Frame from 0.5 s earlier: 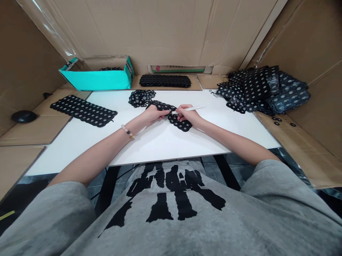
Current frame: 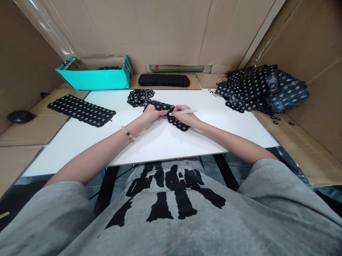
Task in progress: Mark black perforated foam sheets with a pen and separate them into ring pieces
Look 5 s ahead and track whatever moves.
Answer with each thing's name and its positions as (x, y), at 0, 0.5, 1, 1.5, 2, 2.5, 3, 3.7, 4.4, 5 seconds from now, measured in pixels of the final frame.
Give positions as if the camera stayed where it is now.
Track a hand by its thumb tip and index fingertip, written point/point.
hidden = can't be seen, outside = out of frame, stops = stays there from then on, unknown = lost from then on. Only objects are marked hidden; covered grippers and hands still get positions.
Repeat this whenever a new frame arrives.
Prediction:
white pen: (185, 112) (188, 107) (191, 104) (190, 106) (188, 110) (189, 107) (187, 109) (186, 109) (190, 105) (186, 111)
right hand: (172, 114)/(173, 116) (174, 109)/(174, 112) (176, 103)/(180, 105) (175, 108)/(178, 110) (175, 111)/(176, 114) (176, 110)/(177, 111) (172, 112)/(175, 115) (172, 111)/(174, 113) (176, 105)/(177, 107) (174, 109)/(175, 113)

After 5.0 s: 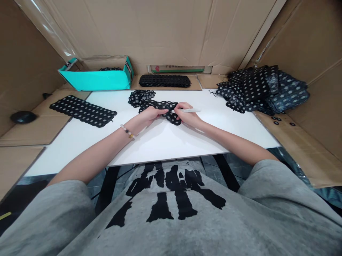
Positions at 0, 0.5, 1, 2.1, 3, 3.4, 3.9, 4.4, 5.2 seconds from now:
white pen: (187, 111) (187, 110) (189, 109) (190, 106) (192, 105) (191, 107) (187, 109) stops
left hand: (169, 112)/(162, 113) (170, 115)/(162, 115) (170, 114)/(159, 114) (168, 108)/(161, 110) (172, 106)/(168, 107) (171, 108)/(167, 109) stops
right hand: (175, 109)/(175, 113) (174, 109)/(176, 113) (173, 110)/(175, 114) (176, 107)/(177, 111) (175, 102)/(180, 108) (176, 104)/(179, 110) (175, 106)/(179, 112) stops

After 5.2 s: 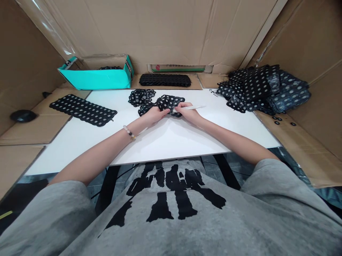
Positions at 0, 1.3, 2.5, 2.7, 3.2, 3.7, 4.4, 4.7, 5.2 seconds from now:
black perforated foam sheet: (165, 103) (162, 104) (162, 105) (162, 105) (162, 105) (161, 105) (158, 106) stops
right hand: (175, 108)/(179, 112) (176, 101)/(182, 107) (174, 106)/(181, 110) (175, 107)/(181, 110) (174, 107)/(180, 111) (174, 109)/(178, 113) (175, 100)/(183, 105) stops

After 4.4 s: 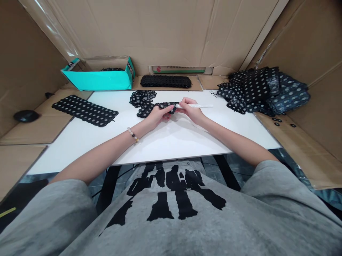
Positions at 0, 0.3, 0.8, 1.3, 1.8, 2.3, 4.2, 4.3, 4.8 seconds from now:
black perforated foam sheet: (159, 107) (159, 105) (159, 106) (158, 106) (159, 106) (160, 104) (177, 109) (178, 111) (175, 112)
white pen: (194, 106) (194, 106) (195, 106) (189, 111) (194, 106) (193, 106) hidden hidden hidden
left hand: (176, 107)/(172, 110) (174, 107)/(171, 107) (174, 106)/(172, 107) (174, 109)/(169, 109) (172, 108)/(171, 109) (173, 110)/(170, 111) (159, 89)/(168, 99) (165, 97)/(169, 98) (164, 120)/(161, 116)
right hand: (175, 101)/(184, 106) (177, 101)/(183, 107) (176, 102)/(184, 106) (173, 107)/(178, 111) (174, 102)/(181, 107) (174, 104)/(182, 108) (191, 97)/(186, 97) (193, 96)/(186, 96) (194, 96)/(188, 94)

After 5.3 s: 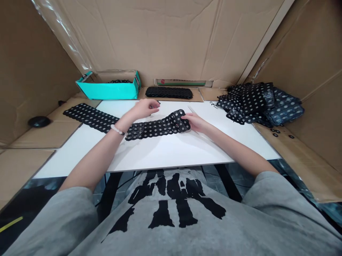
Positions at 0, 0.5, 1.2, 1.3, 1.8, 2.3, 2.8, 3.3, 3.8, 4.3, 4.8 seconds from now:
left hand: (159, 113)/(159, 111) (177, 121)/(175, 120) (158, 105)/(157, 108) (144, 100)/(144, 103) (154, 103)/(153, 105) (177, 120)/(175, 120) (151, 101)/(151, 100) (159, 107)/(158, 107) (172, 117)/(174, 117) (147, 101)/(145, 103) (169, 119)/(169, 121)
right hand: (180, 118)/(181, 118) (175, 123)/(177, 126) (176, 121)/(177, 123) (178, 120)/(179, 122) (179, 117)/(181, 119) (175, 120)/(177, 123) (177, 119)/(179, 121) (178, 119)/(179, 119) (175, 123)/(178, 122) (177, 122)/(182, 121) (180, 120)/(177, 112)

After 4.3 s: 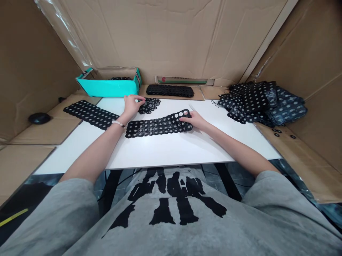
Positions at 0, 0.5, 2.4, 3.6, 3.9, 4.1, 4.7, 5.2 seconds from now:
black perforated foam sheet: (160, 126) (163, 126) (164, 129) (164, 131) (164, 130) (164, 130) (168, 129) (168, 130)
left hand: (148, 98)/(145, 101) (170, 117)/(170, 118) unknown
right hand: (178, 120)/(183, 120) (180, 118)/(177, 110) (176, 123)/(180, 126) (175, 125)/(183, 127) (176, 127)/(184, 128) (176, 127)/(184, 128) (180, 123)/(182, 125) (175, 125)/(176, 127)

